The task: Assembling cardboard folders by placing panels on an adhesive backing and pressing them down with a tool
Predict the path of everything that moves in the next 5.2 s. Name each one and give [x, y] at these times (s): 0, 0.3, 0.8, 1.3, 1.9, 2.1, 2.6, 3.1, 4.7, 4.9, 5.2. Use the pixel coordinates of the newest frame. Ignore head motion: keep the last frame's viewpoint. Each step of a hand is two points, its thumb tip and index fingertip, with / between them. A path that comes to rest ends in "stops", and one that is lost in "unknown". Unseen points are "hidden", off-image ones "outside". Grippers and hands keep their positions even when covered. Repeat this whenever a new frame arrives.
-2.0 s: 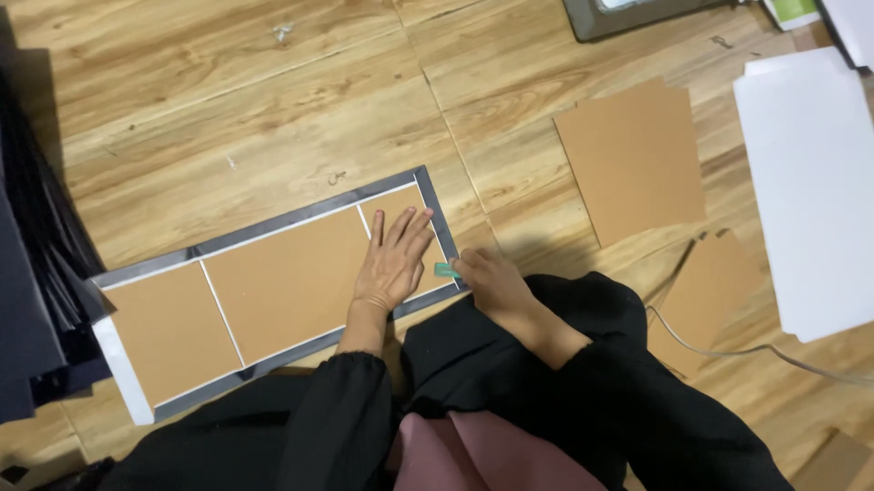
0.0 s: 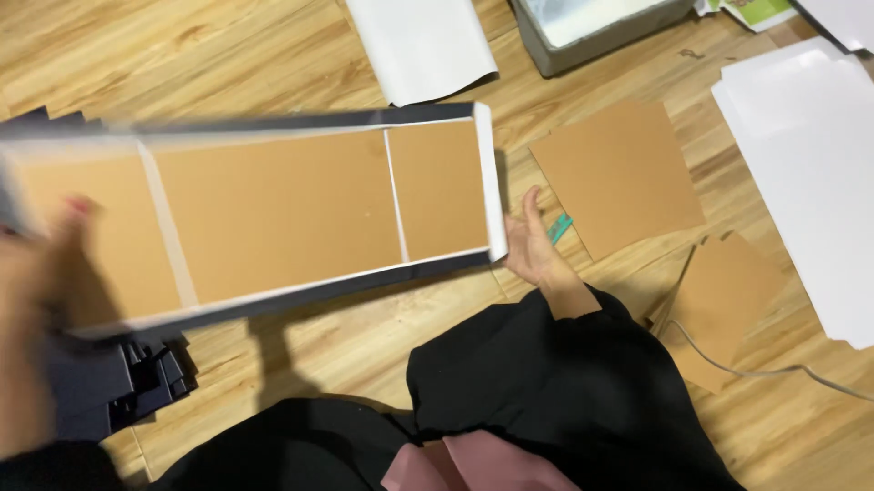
cardboard folder with dark navy cover: [273, 218] [342, 274] [330, 285] [331, 282] [325, 280] [324, 281] [325, 280] [324, 276] hidden [28, 263] [21, 259]
green pressing tool: [560, 228] [560, 228] [560, 228] [501, 200] [456, 234] [463, 271] [431, 175] [469, 236] [554, 242] stops
left hand: [80, 205]/[16, 222] [338, 272]/[263, 244] [433, 256]/[440, 171] [436, 257]/[436, 195] [435, 255]/[430, 192] [434, 256]/[429, 194] [435, 255]/[402, 169] [441, 254]/[391, 176] unknown
right hand: [538, 189]/[469, 209] [463, 258]/[473, 229] [456, 263]/[450, 222] [489, 212]/[516, 175] [457, 244]/[460, 230] [476, 281]/[466, 267] [437, 188]/[437, 173] [469, 242]/[471, 225] [469, 163]/[471, 159] [469, 111]/[471, 118] [452, 67]/[477, 80]

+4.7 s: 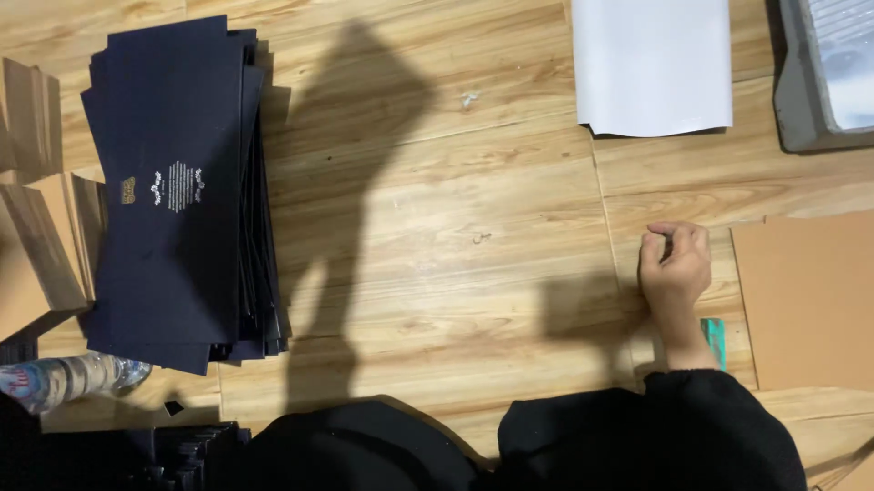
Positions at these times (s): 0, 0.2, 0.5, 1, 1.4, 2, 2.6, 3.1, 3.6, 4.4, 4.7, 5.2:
cardboard folder with dark navy cover: hidden [180, 192] [178, 211] stops
white adhesive backing sheet: [653, 61] [653, 61] [642, 54] [563, 165] [511, 325] [520, 322] [491, 193] [505, 293] [386, 264] stops
large square cardboard panel: [813, 303] [813, 303] [813, 303] [813, 303] [813, 303] [813, 303] [813, 303] [813, 303] [816, 299] outside [565, 250] [532, 262]
right hand: [655, 235]/[658, 231] [681, 176]/[680, 184] [652, 101]/[670, 122] [665, 314]/[669, 280] [691, 441]/[704, 353] [738, 347]/[759, 315] [654, 249]/[701, 212] [659, 357]/[662, 320] [746, 340]/[856, 320] outside [629, 326]/[637, 302] [630, 316]/[649, 291]

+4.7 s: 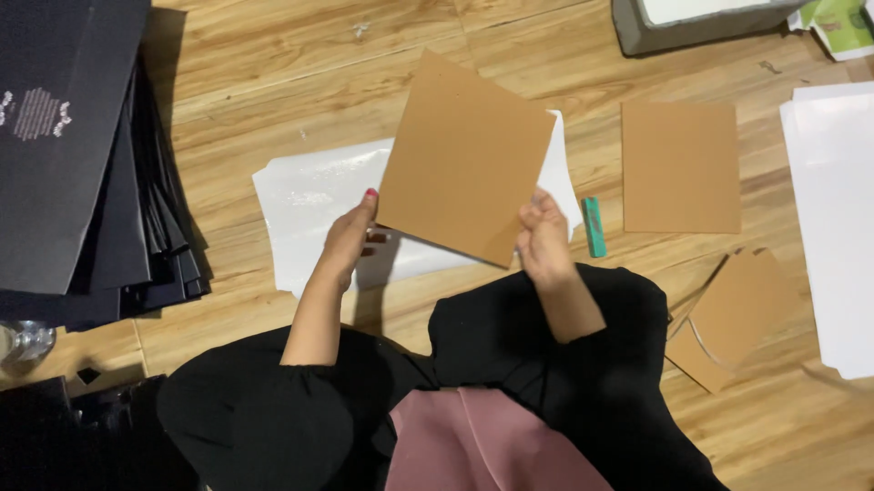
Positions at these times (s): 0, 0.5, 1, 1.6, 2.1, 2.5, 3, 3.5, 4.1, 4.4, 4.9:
large square cardboard panel: [466, 158] [438, 172] [433, 187] [431, 199] [424, 199] stops
left hand: [365, 184]/[379, 209] [359, 189]/[358, 166] [371, 219]/[364, 203] [362, 233]/[358, 213] [359, 229]/[352, 215] [355, 232]/[342, 206] [356, 246]/[345, 190] [357, 250]/[347, 193] stops
right hand: [524, 210]/[528, 188] [520, 193]/[532, 171] [494, 193]/[504, 177] [494, 205]/[500, 190] [486, 209]/[495, 193] [485, 207]/[495, 193] [484, 206]/[493, 193] [483, 209]/[493, 193] stops

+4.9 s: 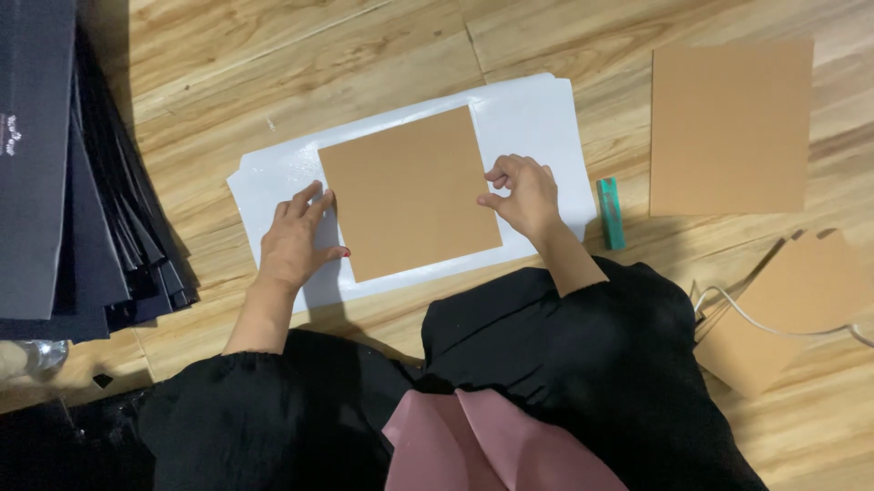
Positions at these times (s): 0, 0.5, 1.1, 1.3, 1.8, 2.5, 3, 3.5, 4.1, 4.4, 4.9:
narrow cardboard panel: [787, 307] [787, 307] [787, 307] [787, 307] [787, 307] [787, 307] [795, 305] [804, 303] [865, 179] [656, 110] [531, 182]
left hand: [343, 256]/[328, 196] [343, 258]/[327, 198] [338, 256]/[324, 196] [337, 255]/[324, 195] [338, 256]/[324, 195] [388, 242]/[374, 196] [432, 235]/[448, 180] [447, 241]/[439, 181] [455, 231]/[472, 182] [478, 212]/[471, 174] [477, 209]/[472, 146]
right hand: [484, 205]/[490, 183] [485, 205]/[491, 187] [485, 202]/[493, 182] [485, 203]/[492, 183] [480, 201]/[493, 182] [577, 173]/[582, 165] [736, 236]/[856, 244] [732, 294]/[822, 316] outside/[812, 157] [708, 95]/[674, 71] [562, 157]/[566, 143]

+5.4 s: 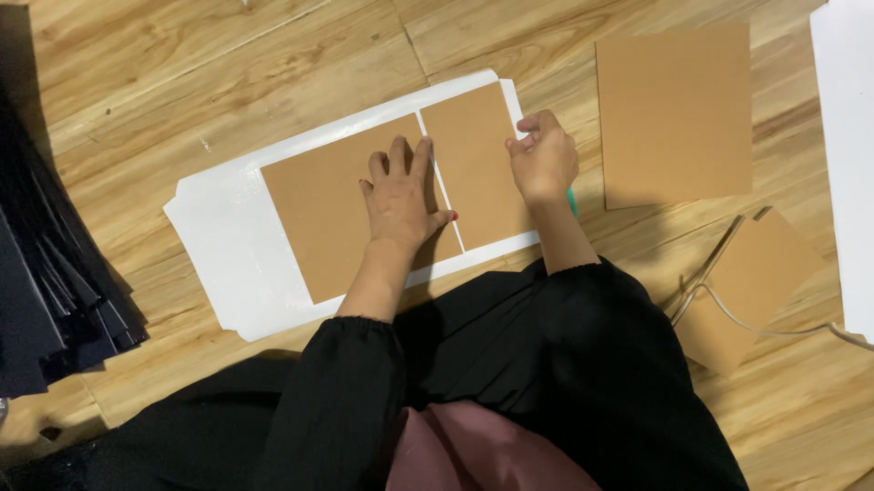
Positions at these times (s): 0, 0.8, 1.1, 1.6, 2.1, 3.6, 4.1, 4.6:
narrow cardboard panel: [747, 286] [747, 286] [747, 286] [747, 286] [747, 286] [758, 268] [744, 282] [649, 264]
left hand: [453, 219]/[424, 143] [454, 225]/[426, 143] [456, 224]/[425, 143] [454, 224]/[425, 145] [453, 226]/[425, 147] [435, 202]/[405, 153] [247, 290]/[216, 262] [219, 298]/[213, 273]
right hand: [514, 145]/[519, 133] [513, 144]/[514, 134] [509, 146]/[512, 135] [507, 149]/[513, 136] [507, 151]/[513, 138] [676, 264]/[755, 273] [701, 271]/[782, 294] [585, 266]/[686, 206]

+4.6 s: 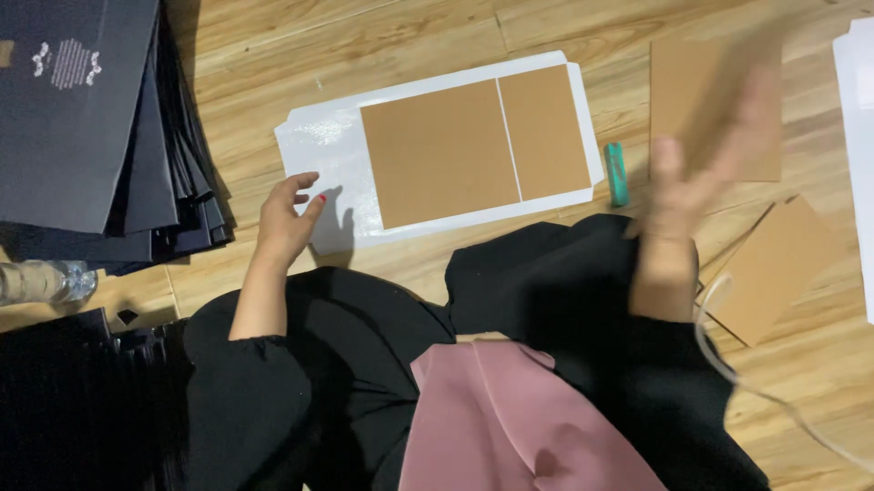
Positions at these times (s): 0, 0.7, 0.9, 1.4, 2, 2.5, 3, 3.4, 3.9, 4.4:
narrow cardboard panel: [724, 116] [343, 168] [337, 160] [329, 157] stops
right hand: [665, 139]/[752, 81] [369, 176]/[386, 147] [368, 174]/[384, 141] [363, 172]/[366, 141] [367, 184]/[367, 137] stops

